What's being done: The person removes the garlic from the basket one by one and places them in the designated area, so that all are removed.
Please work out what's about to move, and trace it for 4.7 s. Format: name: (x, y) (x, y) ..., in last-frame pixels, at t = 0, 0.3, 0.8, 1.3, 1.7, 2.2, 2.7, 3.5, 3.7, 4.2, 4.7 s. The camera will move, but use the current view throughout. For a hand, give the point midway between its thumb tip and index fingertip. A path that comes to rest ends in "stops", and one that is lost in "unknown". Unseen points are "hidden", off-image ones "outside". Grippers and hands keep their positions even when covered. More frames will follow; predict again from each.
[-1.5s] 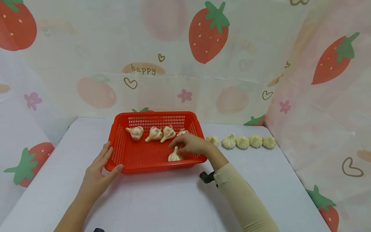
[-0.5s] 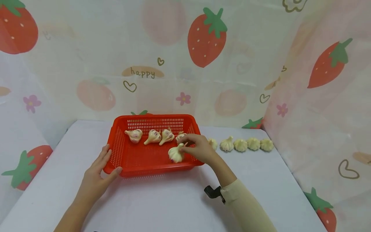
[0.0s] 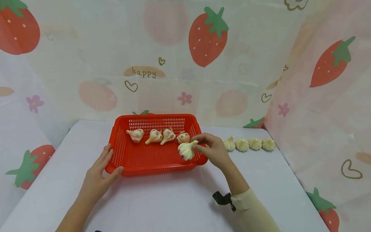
white garlic bulb: (186, 151) (193, 152) (206, 151) (216, 148) (219, 147) (216, 151) (214, 156) stops
right hand: (190, 142) (197, 142) (209, 143) (217, 141) (220, 141) (216, 145) (214, 149) (213, 151) (213, 151) (215, 148) (216, 145)

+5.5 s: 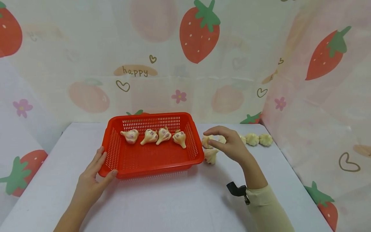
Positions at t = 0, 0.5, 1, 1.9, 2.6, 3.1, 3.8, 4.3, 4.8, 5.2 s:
right hand: (202, 137) (182, 122) (163, 114) (158, 123) (159, 133) (160, 135) (162, 137) (163, 138) (161, 133) (161, 128)

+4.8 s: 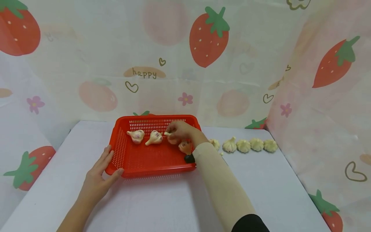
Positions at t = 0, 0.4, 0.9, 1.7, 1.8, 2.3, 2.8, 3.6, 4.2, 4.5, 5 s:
white garlic bulb: (173, 138) (171, 135) (170, 128) (172, 125) (173, 126) (180, 132) (188, 136) (211, 144) (226, 149) (231, 153) (235, 154)
right hand: (167, 135) (167, 130) (167, 123) (170, 120) (172, 120) (181, 126) (190, 131) (211, 141) (226, 146) (231, 149) (235, 149)

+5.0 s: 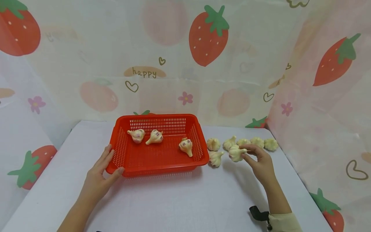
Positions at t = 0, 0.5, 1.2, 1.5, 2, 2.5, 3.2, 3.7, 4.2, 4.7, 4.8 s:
right hand: (235, 148) (236, 149) (233, 151) (233, 152) (232, 153) (233, 152) (235, 151) (236, 146) (219, 141) (201, 139) (197, 139)

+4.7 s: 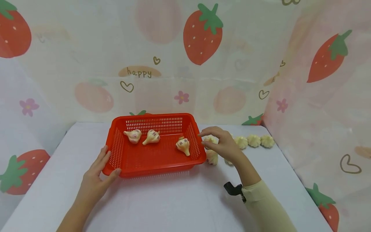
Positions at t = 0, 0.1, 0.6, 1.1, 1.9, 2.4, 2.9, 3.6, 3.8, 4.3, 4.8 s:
white garlic bulb: (183, 145) (183, 145) (183, 145) (182, 146) (183, 147) (181, 145) (181, 142) (182, 142) (182, 143) (181, 143) (181, 137)
right hand: (197, 138) (194, 138) (183, 141) (178, 143) (176, 145) (176, 143) (175, 141) (174, 142) (174, 143) (174, 141) (177, 130)

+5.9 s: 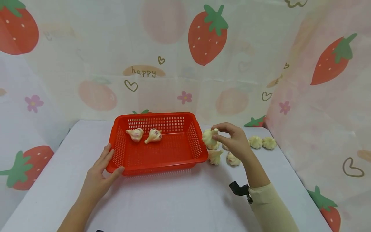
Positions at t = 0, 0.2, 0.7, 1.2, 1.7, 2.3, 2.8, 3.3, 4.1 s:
white garlic bulb: (210, 137) (216, 139) (231, 142) (244, 143) (250, 144) (253, 150) (251, 153) (250, 155) (249, 156)
right hand: (208, 132) (215, 134) (230, 138) (242, 138) (248, 140) (250, 144) (248, 147) (245, 149) (242, 149)

